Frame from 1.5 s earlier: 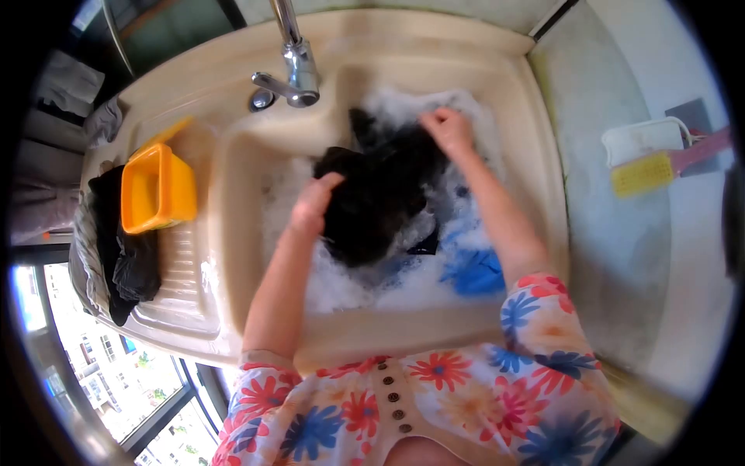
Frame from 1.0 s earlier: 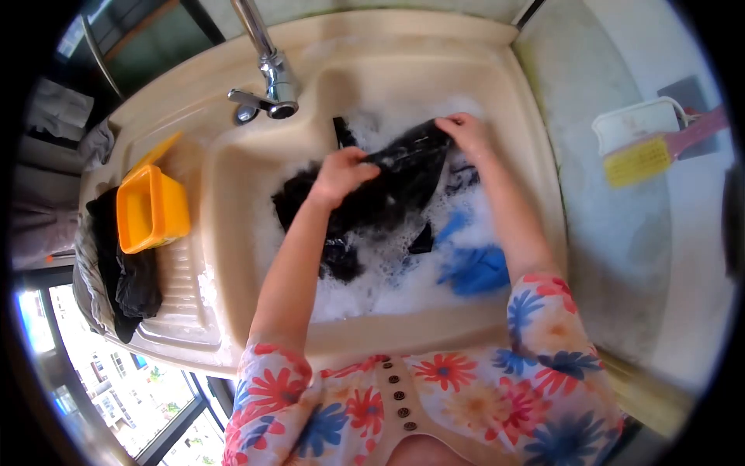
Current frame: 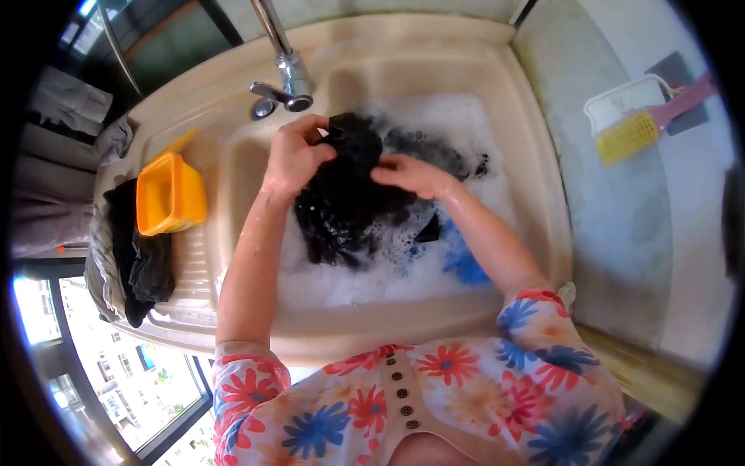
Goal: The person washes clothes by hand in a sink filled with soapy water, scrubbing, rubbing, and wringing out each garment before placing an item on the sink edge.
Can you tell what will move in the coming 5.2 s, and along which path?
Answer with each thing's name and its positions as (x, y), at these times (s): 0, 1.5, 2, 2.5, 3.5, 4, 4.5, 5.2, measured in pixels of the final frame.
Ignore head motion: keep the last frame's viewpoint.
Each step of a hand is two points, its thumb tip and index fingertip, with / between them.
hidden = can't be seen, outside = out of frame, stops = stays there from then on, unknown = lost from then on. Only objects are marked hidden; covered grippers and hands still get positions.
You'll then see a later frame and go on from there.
black garment: (347, 186) (380, 198) (373, 179) (373, 222) (362, 191) (359, 198) (325, 172) (380, 207)
left hand: (327, 146)/(328, 130) (339, 176)/(353, 174) (350, 173)/(345, 167) (336, 166)/(350, 161) (319, 171)/(323, 170) (299, 143)/(301, 135) (128, 175)/(123, 150) (332, 220)/(329, 202)
right hand: (371, 172)/(365, 162) (352, 171)/(359, 176) (391, 149)/(403, 148) (349, 186)/(359, 182) (390, 159)/(390, 163) (398, 179)/(397, 168) (486, 108)/(485, 102) (434, 162)/(441, 159)

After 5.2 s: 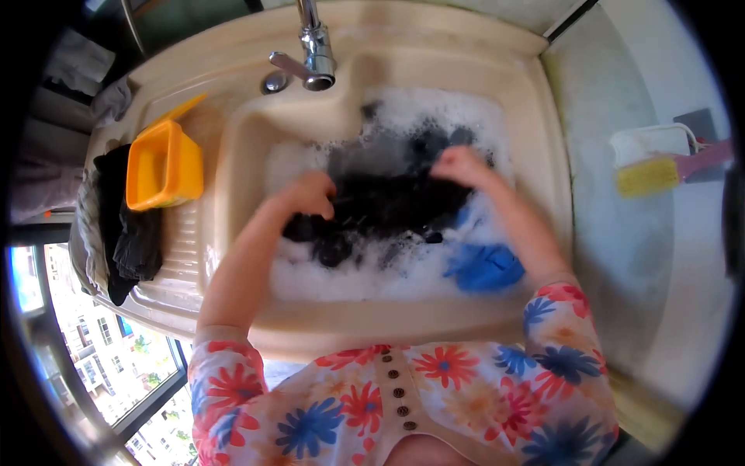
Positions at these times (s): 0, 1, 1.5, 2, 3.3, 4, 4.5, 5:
black garment: (382, 204) (399, 203) (390, 192) (386, 220) (421, 178) (391, 173) (389, 205) (406, 176)
left hand: (331, 213)/(329, 192) (354, 175)/(363, 175) (376, 175)/(363, 159) (357, 173)/(369, 170) (386, 160)/(387, 155) (366, 164)/(356, 149) (370, 153)/(386, 152) (370, 209)/(367, 187)
right hand: (444, 165)/(450, 162) (357, 169)/(368, 174) (410, 161)/(422, 152) (354, 174)/(367, 171) (437, 142)/(443, 145) (407, 160)/(422, 147) (382, 166)/(389, 155) (416, 154)/(429, 141)

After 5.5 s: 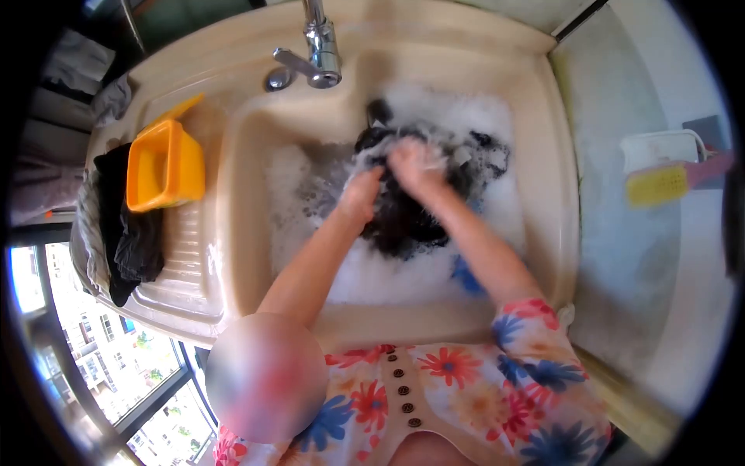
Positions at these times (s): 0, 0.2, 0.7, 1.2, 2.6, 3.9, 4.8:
black garment: (399, 207) (396, 178) (404, 174) (393, 158) (410, 173) (423, 187) (395, 181)
left hand: (379, 160)/(390, 166) (358, 129)/(371, 134) (365, 195)/(363, 172) (343, 169)/(330, 150) (355, 150)/(358, 132) (336, 197)/(346, 181) (334, 170)/(333, 164)
right hand: (394, 161)/(403, 161) (427, 132)/(437, 130) (419, 160)/(419, 146) (447, 129)/(447, 117) (432, 128)/(434, 120) (504, 146)/(496, 134) (439, 165)/(438, 158)

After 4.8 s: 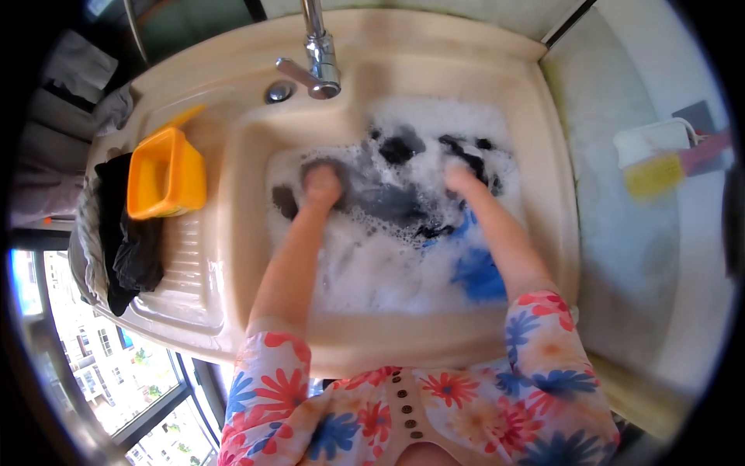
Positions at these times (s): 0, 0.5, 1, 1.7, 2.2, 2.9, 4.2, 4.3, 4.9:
black garment: (393, 192) (395, 165) (399, 112) (390, 174) (380, 188) (400, 191) (444, 51) (430, 66) (373, 168)

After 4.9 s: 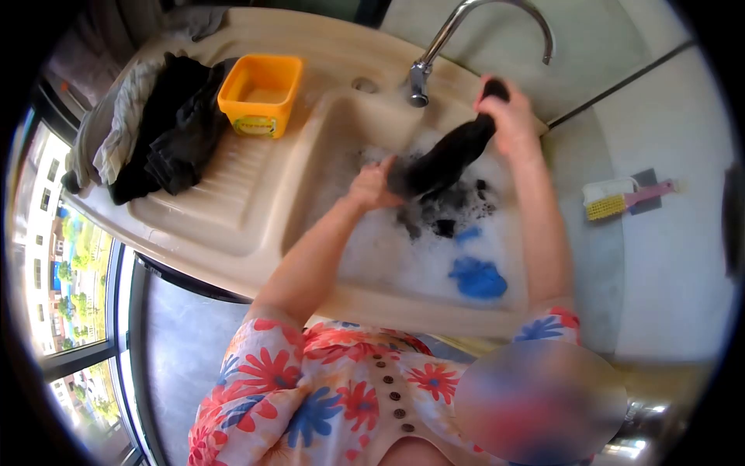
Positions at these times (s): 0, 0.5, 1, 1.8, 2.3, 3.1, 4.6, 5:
black garment: (448, 157) (534, 94) (439, 152) (424, 149) (419, 207) hidden (473, 187) (479, 188)
left hand: (401, 204)/(393, 155) (462, 166)/(450, 131) (430, 142)/(432, 118) (406, 132)/(407, 111) (356, 214)/(366, 201) unknown

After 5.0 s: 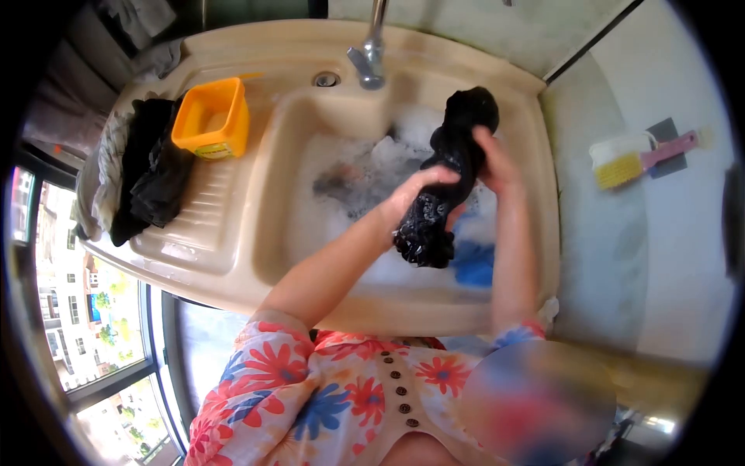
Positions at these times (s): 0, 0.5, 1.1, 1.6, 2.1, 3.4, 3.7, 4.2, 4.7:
black garment: (452, 169) (459, 183) (440, 184) (425, 143) (429, 166) (434, 177) (325, 149) (139, 152) (148, 161)
beige-grey garment: (340, 182) (340, 182) (340, 182) (340, 182) (340, 182) (340, 182) (340, 182) (340, 182) (364, 196)
left hand: (454, 177)/(470, 190) (454, 209)/(458, 216) (415, 215)/(437, 226) (404, 180)/(382, 161) (360, 128)/(386, 131) (415, 235)/(411, 206) (320, 210)/(321, 164) (136, 160)/(123, 145) (224, 141)/(227, 123)
right hand: (477, 135)/(458, 138) (492, 107)/(470, 105) (497, 132)/(468, 116) (451, 115)/(468, 99) (438, 194)/(462, 173) (424, 130)/(428, 127) (355, 26)/(344, 32) (353, 148)/(357, 141) (371, 177)/(368, 181)

